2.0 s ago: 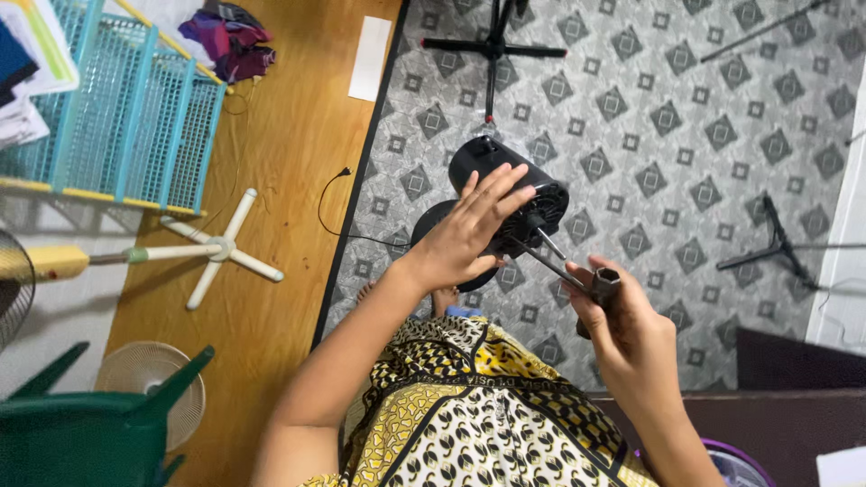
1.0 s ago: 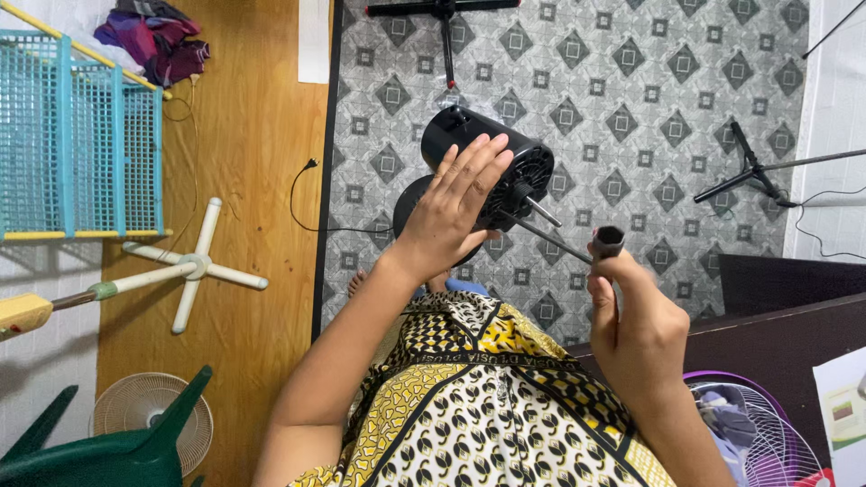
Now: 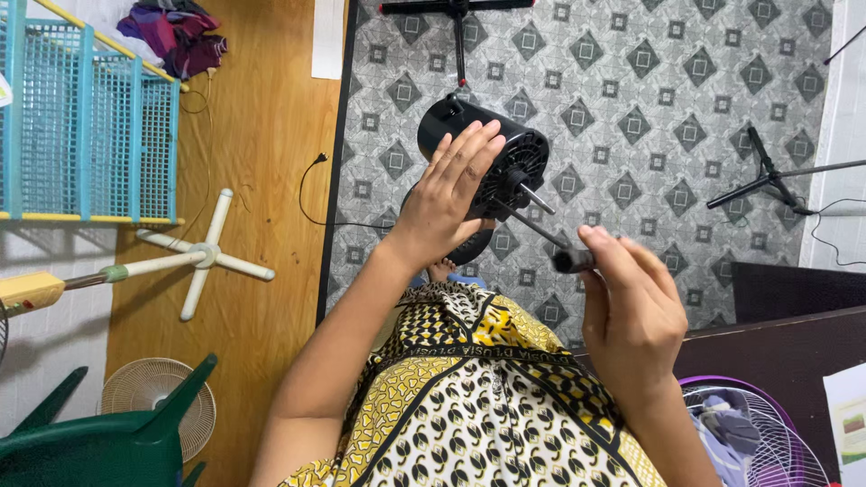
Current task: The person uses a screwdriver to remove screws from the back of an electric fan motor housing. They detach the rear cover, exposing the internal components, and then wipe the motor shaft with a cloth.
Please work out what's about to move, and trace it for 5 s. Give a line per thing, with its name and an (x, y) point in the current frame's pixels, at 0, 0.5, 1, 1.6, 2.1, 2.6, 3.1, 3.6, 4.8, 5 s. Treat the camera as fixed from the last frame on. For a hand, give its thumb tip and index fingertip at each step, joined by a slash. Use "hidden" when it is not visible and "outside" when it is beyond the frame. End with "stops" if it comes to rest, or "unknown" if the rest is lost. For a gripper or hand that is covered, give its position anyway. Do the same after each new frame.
right hand: (589, 264)/(589, 240) (592, 285)/(582, 248) (593, 259)/(593, 237) (579, 271)/(572, 258) (592, 272)/(566, 241) (597, 258)/(579, 235) (577, 280)/(561, 255) (595, 270)/(565, 240) (581, 284)/(554, 255) (571, 271)/(546, 250)

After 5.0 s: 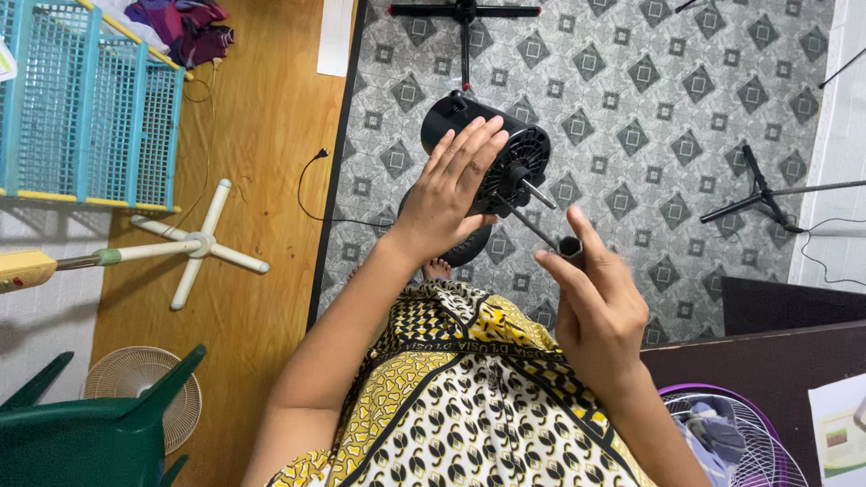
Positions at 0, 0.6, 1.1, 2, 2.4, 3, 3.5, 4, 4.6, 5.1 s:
T-handle screwdriver: (562, 249) (540, 235) (550, 250) (564, 210) (532, 224) (537, 237) (529, 228) (566, 251) (563, 247) (572, 251)
black fan motor housing: (489, 146) (488, 146) (486, 147) (485, 124) (490, 145) (495, 153) (490, 144) stops
left hand: (497, 223)/(503, 137) (492, 220)/(501, 132) (493, 222)/(501, 132) (505, 205)/(509, 113) (498, 223)/(508, 132) (493, 228)/(517, 145) (512, 223)/(519, 213) (512, 212)/(519, 206) (501, 209)/(520, 205) (508, 211)/(516, 207)
right hand: (569, 273)/(545, 251) (557, 270)/(530, 241) (556, 254)/(548, 240) (565, 212)/(558, 214) (565, 248)/(560, 230) (556, 257)/(551, 234) (546, 248)/(550, 233) (588, 254)/(580, 217) (592, 276)/(563, 236) (562, 267)/(595, 246)

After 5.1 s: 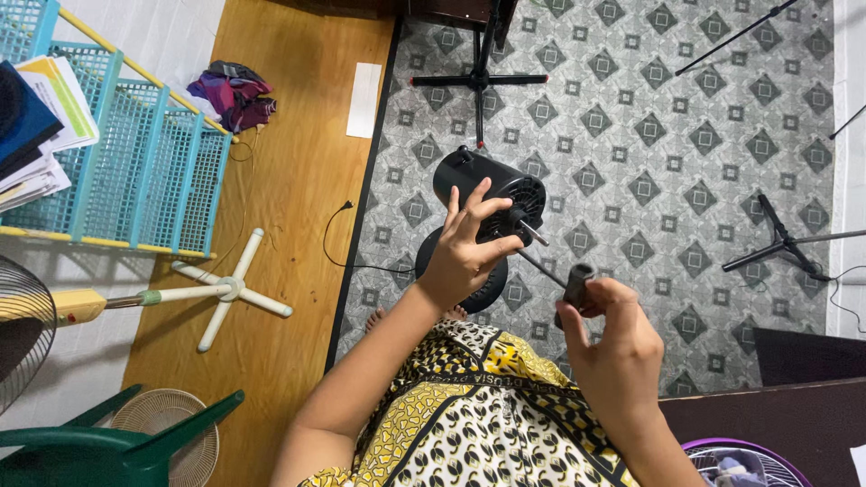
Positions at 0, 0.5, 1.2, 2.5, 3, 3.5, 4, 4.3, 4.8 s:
T-handle screwdriver: (570, 287) (565, 286) (546, 277) (524, 266) (560, 280) (554, 278) (551, 287) stops
black fan motor housing: (490, 192) (492, 189) (492, 189) (482, 204) stops
left hand: (512, 251)/(519, 247) (509, 253)/(503, 224) (503, 248)/(502, 225) (459, 185)/(484, 195) (462, 187)/(484, 199) (459, 189)/(484, 202) (464, 188)/(487, 201) stops
right hand: (561, 302)/(591, 282) (576, 312)/(566, 282) (577, 297)/(558, 275) (543, 290)/(539, 272) (553, 287)/(541, 273) (553, 286)/(552, 275) (553, 289)/(542, 290) (555, 289)/(544, 290) (553, 318)/(553, 287)

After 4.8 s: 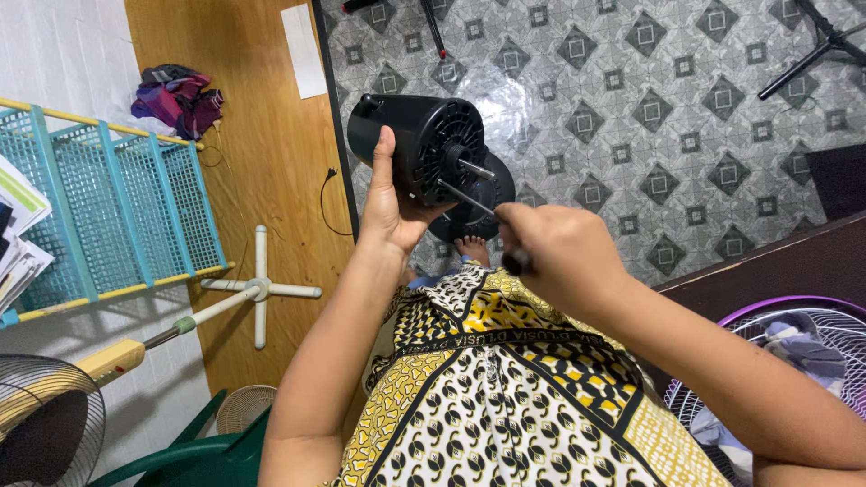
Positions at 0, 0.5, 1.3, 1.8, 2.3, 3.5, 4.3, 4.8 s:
T-handle screwdriver: (498, 219) (513, 205) (536, 209) (556, 209) (540, 223) (509, 220) (503, 224) (503, 232)
right hand: (514, 249)/(502, 216) (504, 217)/(501, 201) (554, 228)/(559, 199) (563, 249)/(550, 230) (561, 226)/(525, 210) (545, 241)/(516, 233) (548, 243)/(517, 215) (524, 261)/(516, 256)

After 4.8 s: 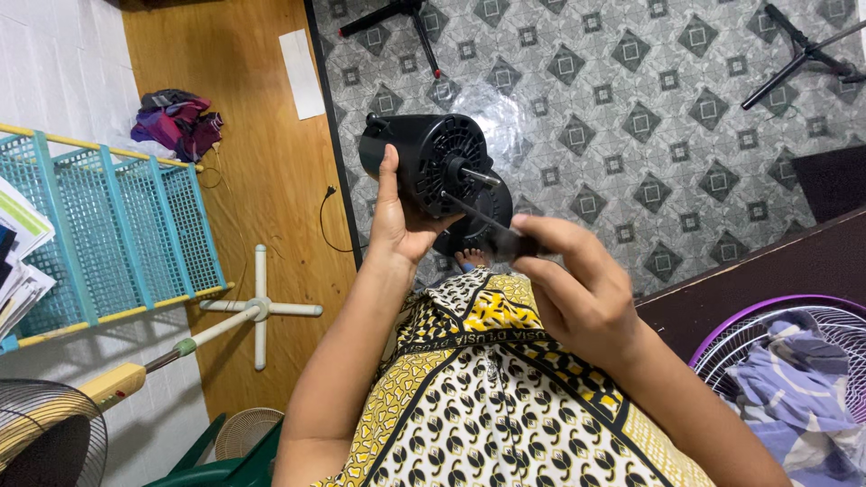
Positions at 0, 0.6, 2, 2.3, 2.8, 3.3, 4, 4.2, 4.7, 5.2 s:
T-handle screwdriver: (509, 237) (526, 222) (511, 234) (517, 230) (510, 238) (493, 238) (508, 224) (490, 232) (510, 234) (492, 229)
right hand: (530, 264)/(523, 259) (549, 245)/(518, 236) (531, 250)/(499, 248) (534, 264)/(513, 250) (532, 255)/(508, 245) (528, 264)/(507, 254) (517, 260)/(504, 249) (528, 247)/(519, 228) (530, 243)/(500, 244) (526, 250)/(522, 223)

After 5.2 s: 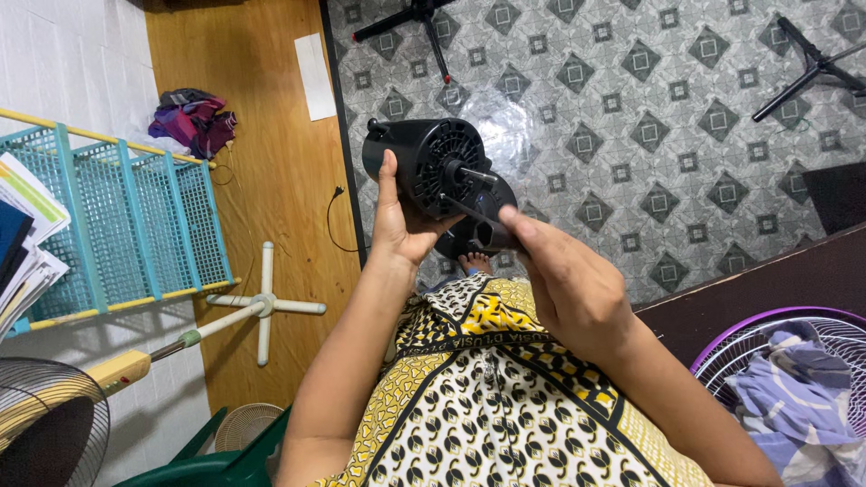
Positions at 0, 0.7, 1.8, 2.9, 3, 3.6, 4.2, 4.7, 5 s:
T-handle screwdriver: (492, 230) (509, 228) (496, 233) (491, 229) (487, 221) (473, 219) (587, 264) (540, 244) (534, 237)
black fan motor housing: (425, 164) (423, 163) (423, 165) (428, 161) (438, 161) (447, 158) (439, 167) stops
left hand: (381, 155)/(433, 149) (379, 156)/(431, 148) (381, 157)/(432, 150) (388, 155)/(437, 149) (400, 152)/(447, 152) (414, 149)/(460, 157) (406, 161)/(450, 160) stops
right hand: (526, 252)/(522, 225) (532, 270)/(508, 251) (521, 261)/(504, 244) (470, 213)/(477, 206) (470, 203)/(474, 191) (471, 205)/(473, 190) (568, 272)/(568, 249) (539, 257)/(523, 235) (538, 249)/(529, 222)

